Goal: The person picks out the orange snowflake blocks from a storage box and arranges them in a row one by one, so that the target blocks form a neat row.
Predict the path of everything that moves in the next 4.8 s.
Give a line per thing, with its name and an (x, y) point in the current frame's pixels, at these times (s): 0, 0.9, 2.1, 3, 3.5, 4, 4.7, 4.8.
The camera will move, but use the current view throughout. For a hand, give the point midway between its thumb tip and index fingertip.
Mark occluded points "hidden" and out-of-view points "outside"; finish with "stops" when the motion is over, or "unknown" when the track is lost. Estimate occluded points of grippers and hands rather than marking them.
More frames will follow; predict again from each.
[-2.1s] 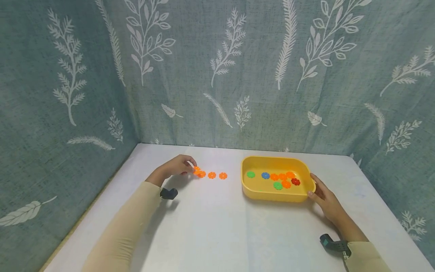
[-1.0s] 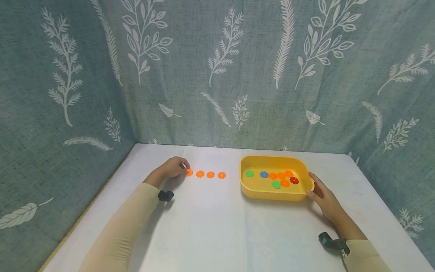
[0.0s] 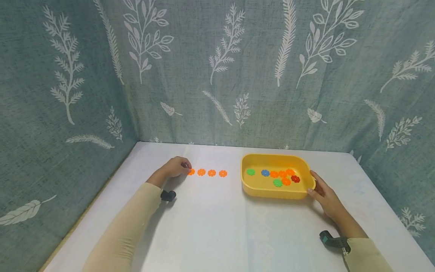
left hand: (185, 170) (198, 156) (255, 152) (271, 163) (271, 168) (269, 173) (266, 175) (266, 174)

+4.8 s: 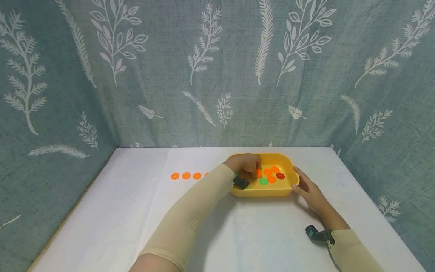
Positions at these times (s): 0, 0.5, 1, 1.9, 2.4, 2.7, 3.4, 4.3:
orange snowflake block: (259, 174) (260, 173) (264, 172) (264, 167) (263, 165) (260, 162) (246, 161) (223, 164)
left hand: (251, 174) (252, 172) (256, 170) (257, 164) (257, 162) (254, 160) (239, 159) (215, 161)

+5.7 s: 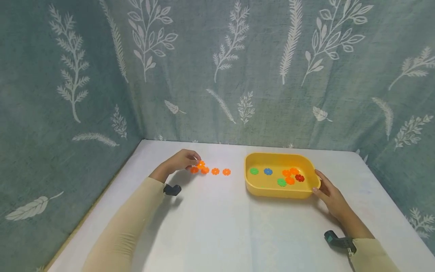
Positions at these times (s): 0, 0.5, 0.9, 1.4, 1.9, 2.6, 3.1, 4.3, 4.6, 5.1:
orange snowflake block: (201, 165) (192, 167) (186, 169) stops
left hand: (194, 162) (186, 164) (179, 165) (178, 165) (177, 167) (178, 169) (178, 169) (212, 152) (228, 152) (255, 155)

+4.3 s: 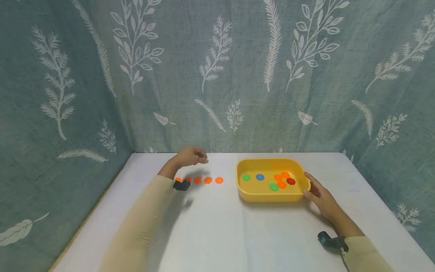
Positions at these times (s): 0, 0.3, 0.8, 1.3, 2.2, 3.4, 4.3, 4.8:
left hand: (202, 160) (218, 159) (244, 161) (263, 169) (279, 175) (278, 186) (273, 184) (271, 182)

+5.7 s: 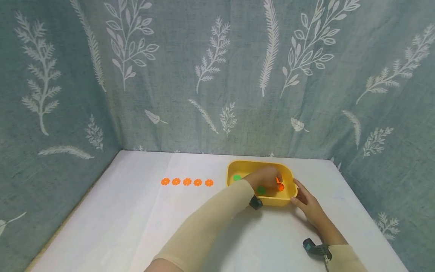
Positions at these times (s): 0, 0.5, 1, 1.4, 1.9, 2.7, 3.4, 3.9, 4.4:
orange snowflake block: (280, 187) (281, 188) (282, 186) (278, 185) (266, 183) (245, 175) (215, 171) (196, 175) (180, 175)
left hand: (272, 185) (271, 187) (272, 187) (268, 186) (259, 182) (237, 173) (208, 168) (189, 173) (173, 173)

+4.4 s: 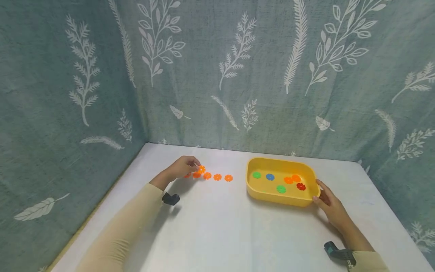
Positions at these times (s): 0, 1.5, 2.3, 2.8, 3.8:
orange snowflake block: (201, 169) (176, 173) stops
left hand: (195, 167) (171, 170) (171, 171) (171, 169) (198, 151)

